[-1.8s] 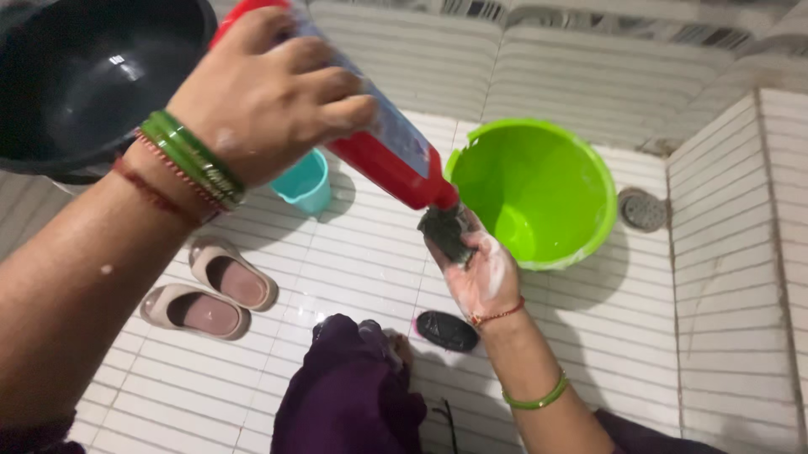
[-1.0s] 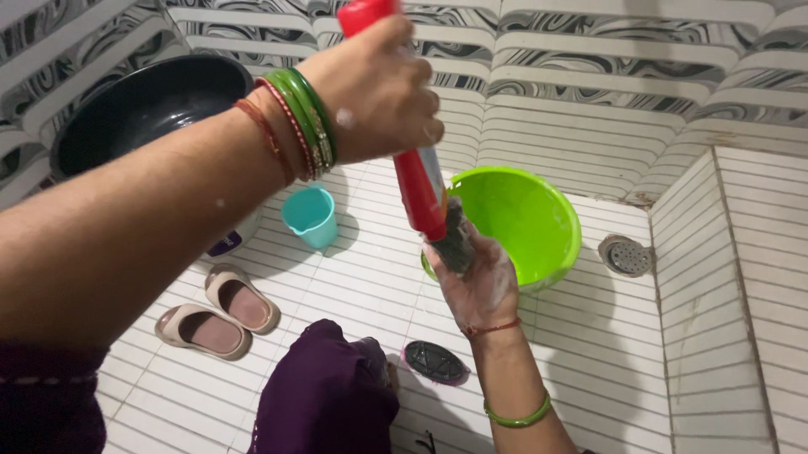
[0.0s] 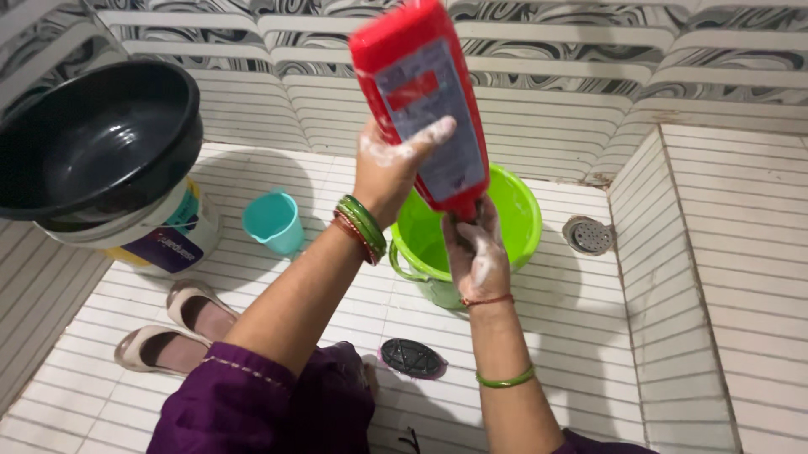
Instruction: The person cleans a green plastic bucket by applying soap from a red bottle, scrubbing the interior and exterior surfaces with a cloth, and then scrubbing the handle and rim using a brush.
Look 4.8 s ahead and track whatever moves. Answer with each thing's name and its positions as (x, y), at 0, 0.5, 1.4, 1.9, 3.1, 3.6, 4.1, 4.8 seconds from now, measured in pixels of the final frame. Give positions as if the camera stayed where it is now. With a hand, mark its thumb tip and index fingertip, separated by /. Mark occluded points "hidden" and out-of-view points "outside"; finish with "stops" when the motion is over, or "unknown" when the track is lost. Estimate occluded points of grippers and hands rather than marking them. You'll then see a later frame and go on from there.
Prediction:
red soap bottle: (423, 107) (424, 98) (437, 133) (416, 134) (371, 265) (377, 255) stops
dark green scrub pad: (468, 227) (452, 229) (443, 241) (440, 242) (471, 256) (509, 286) (569, 274) (542, 252)
left hand: (447, 125)/(434, 101) (453, 149)/(436, 120) (458, 178)/(433, 120) (439, 168)/(416, 121) (355, 279)/(367, 280) (325, 275)/(310, 287) (496, 327)/(496, 289) (483, 332)/(503, 310)
right hand: (465, 228)/(478, 194) (480, 234)/(465, 213) (448, 250)/(460, 211) (446, 247)/(451, 217) (485, 259)/(487, 248) (512, 275)/(516, 273) (562, 275)/(579, 262) (542, 249)/(550, 251)

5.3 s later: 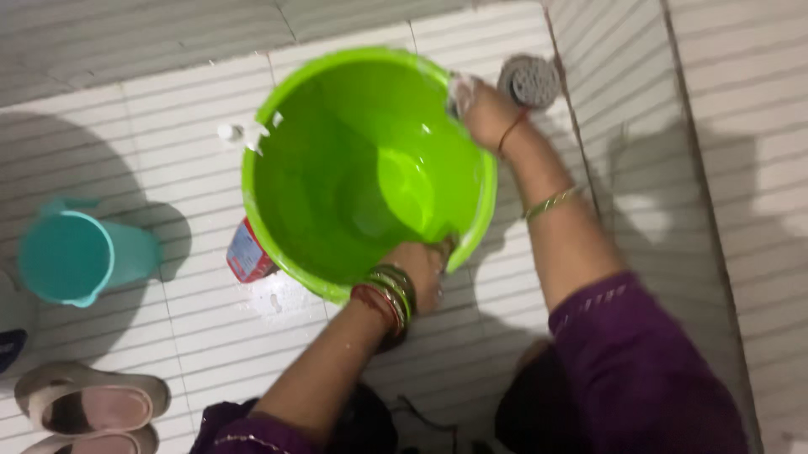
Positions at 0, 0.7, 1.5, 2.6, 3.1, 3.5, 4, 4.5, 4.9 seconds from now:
dark green scrub pad: (458, 97) (513, 167) (525, 182) (504, 116) (481, 228) (508, 138) (500, 104) (502, 264) (476, 150)
green plastic bucket: (370, 177) (399, 186) (408, 172) (414, 187) (397, 175) (405, 188) (400, 166) (367, 222) (397, 235)
left hand: (428, 285)/(450, 239) (357, 298)/(394, 277) (432, 292)/(445, 281) (413, 294)/(432, 273) (458, 263)/(450, 259) (448, 288)/(456, 271) (441, 278)/(453, 260) (288, 282)/(291, 276) (292, 187)/(282, 175)
right hand: (462, 86)/(461, 74) (500, 181)/(530, 164) (513, 203)/(546, 165) (495, 134)/(512, 113) (466, 235)/(514, 210) (499, 156)/(527, 114) (497, 122)/(515, 83) (516, 241)/(501, 235) (479, 142)/(479, 115)

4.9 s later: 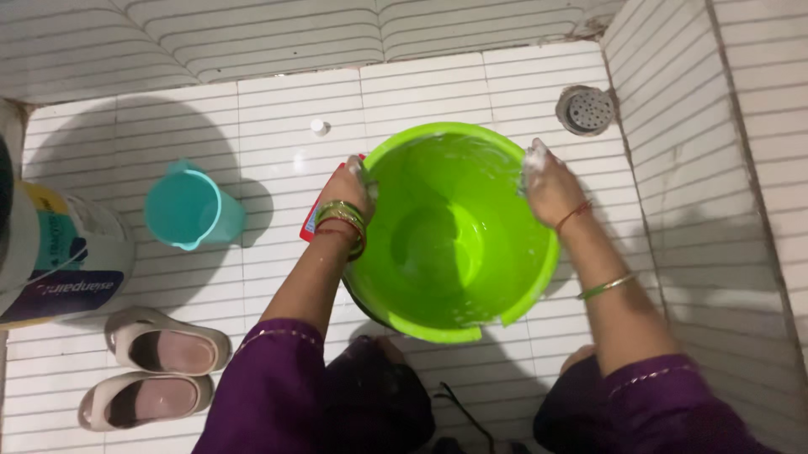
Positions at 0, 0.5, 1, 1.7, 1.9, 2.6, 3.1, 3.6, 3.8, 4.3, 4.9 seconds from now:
dark green scrub pad: (529, 169) (466, 124) (500, 130) (503, 127) (405, 154) (475, 148) (516, 114) (496, 129) (459, 144) (493, 137) (444, 197)
green plastic bucket: (451, 233) (459, 243) (459, 240) (457, 229) (477, 246) (460, 219) (457, 196) (448, 215) (450, 228) (443, 211) (426, 233)
left hand: (367, 180)/(359, 170) (378, 190)/(365, 178) (382, 189)/(369, 173) (376, 194)/(369, 169) (411, 193)/(405, 177) (413, 211)/(413, 195) (399, 222)/(401, 201) (424, 223)/(422, 200) (435, 214)/(432, 187) (431, 232)/(434, 199) (383, 221)/(396, 209)
right hand: (533, 162)/(534, 140) (457, 153)/(467, 149) (489, 155)/(502, 150) (512, 142)/(515, 139) (438, 161)/(449, 159) (471, 153)/(462, 141) (520, 110)/(521, 117) (497, 132)/(498, 139) (457, 137)/(456, 143) (500, 145)/(488, 139) (452, 203)/(449, 205)

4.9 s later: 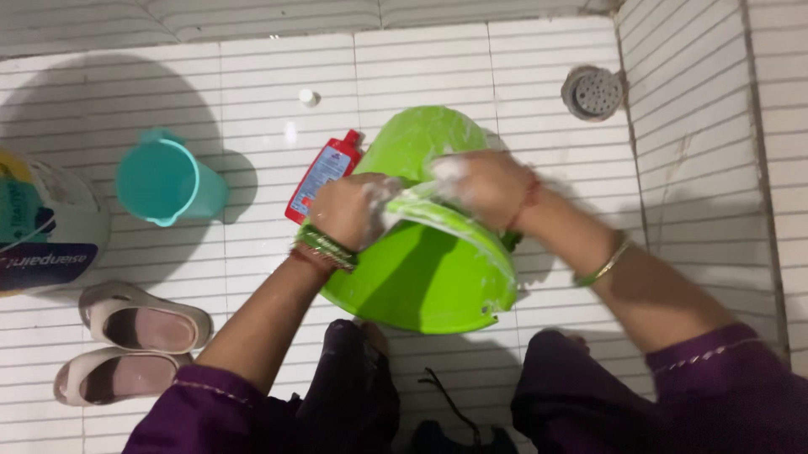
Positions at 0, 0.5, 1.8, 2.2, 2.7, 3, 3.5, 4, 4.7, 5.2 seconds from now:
dark green scrub pad: (444, 183) (473, 216) (531, 65) (601, 118) (634, 179) (614, 186) (593, 170) (510, 137) (561, 114) (565, 159)
green plastic bucket: (423, 221) (406, 210) (467, 198) (449, 163) (424, 169) (446, 171) (463, 167) (454, 183) (471, 195) (482, 220)
left hand: (378, 205)/(393, 193) (391, 224)/(400, 224) (412, 116)/(395, 105) (359, 124)/(352, 126) (323, 184)/(324, 185) (350, 167)/(348, 174) (433, 125)/(404, 109) (454, 109)/(437, 105) (515, 168)/(501, 147) (514, 206)/(513, 184)
right hand: (453, 190)/(449, 191) (458, 201)/(446, 202) (511, 62)/(501, 4) (635, 47)/(634, 67) (670, 134)/(653, 146) (632, 144)/(608, 145) (629, 139)/(616, 128) (533, 137)/(543, 121) (562, 115)/(557, 96) (557, 149)/(561, 145)

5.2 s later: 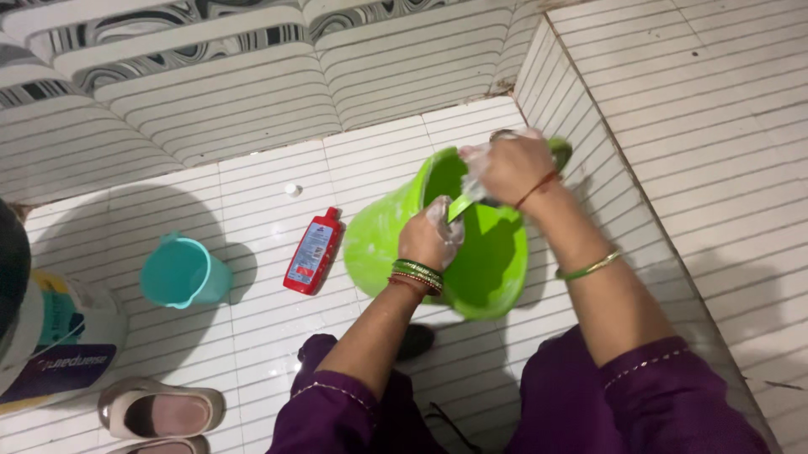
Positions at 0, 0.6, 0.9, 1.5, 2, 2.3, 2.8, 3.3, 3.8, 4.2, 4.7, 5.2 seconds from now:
dark green scrub pad: (478, 177) (503, 213) (497, 208) (480, 194) (441, 209) (506, 184) (483, 203) (498, 189) (428, 186) (473, 160) (509, 157) (458, 177)
green plastic bucket: (436, 236) (346, 223) (378, 250) (401, 260) (392, 233) (408, 228) (435, 262) (419, 234) (433, 221) (431, 221) (436, 216) (491, 259)
left hand: (456, 219)/(451, 204) (417, 226)/(425, 213) (424, 219)/(426, 210) (405, 218)/(400, 208) (389, 200)/(372, 224) (372, 219)/(361, 220) (415, 233)/(402, 219) (420, 231)/(403, 229) (408, 222)/(393, 207) (388, 225)/(379, 218) (376, 227)/(374, 217) (469, 257)/(467, 242)
right hand: (469, 170)/(475, 169) (486, 173)/(485, 189) (442, 202)/(443, 198) (474, 189)/(467, 185) (450, 198)/(444, 191) (507, 150)/(503, 173) (471, 189)/(472, 180) (488, 176)/(485, 168) (440, 174)/(439, 168) (481, 146)/(464, 141) (518, 118)/(513, 114) (457, 143)/(436, 149)

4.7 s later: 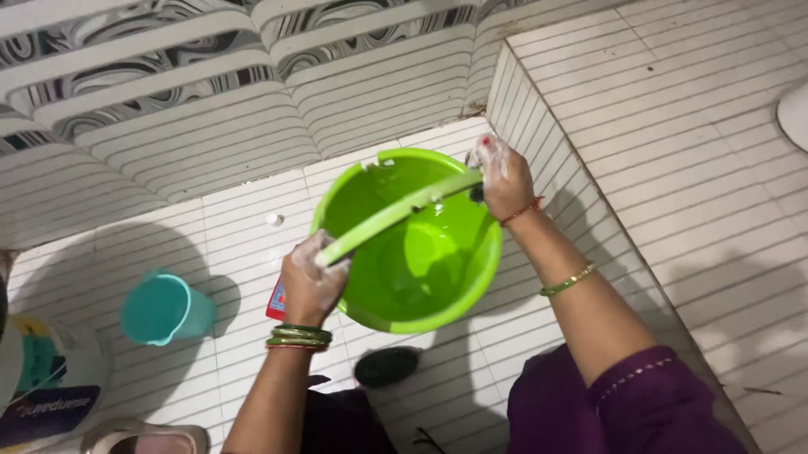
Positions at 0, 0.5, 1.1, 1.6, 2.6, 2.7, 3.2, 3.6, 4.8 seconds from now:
dark green scrub pad: (477, 177) (424, 201) (431, 238) (443, 180) (387, 245) (406, 193) (395, 199) (411, 166) (449, 176)
green plastic bucket: (407, 240) (463, 281) (385, 230) (391, 228) (422, 212) (422, 223) (455, 211) (402, 167) (411, 216)
left hand: (347, 254)/(344, 244) (440, 280)/(438, 264) (444, 300)/(428, 248) (426, 307)/(418, 261) (405, 304)/(400, 255) (405, 309)/(395, 264) (421, 273)/(409, 270) (401, 291)/(394, 273) (415, 288)/(412, 262)
right hand: (482, 139)/(478, 134) (420, 169)/(402, 173) (430, 231)/(422, 204) (434, 187)/(416, 158) (394, 233)/(386, 205) (420, 185)/(418, 175) (386, 200)/(398, 209) (410, 174)/(417, 129) (442, 183)/(469, 148)

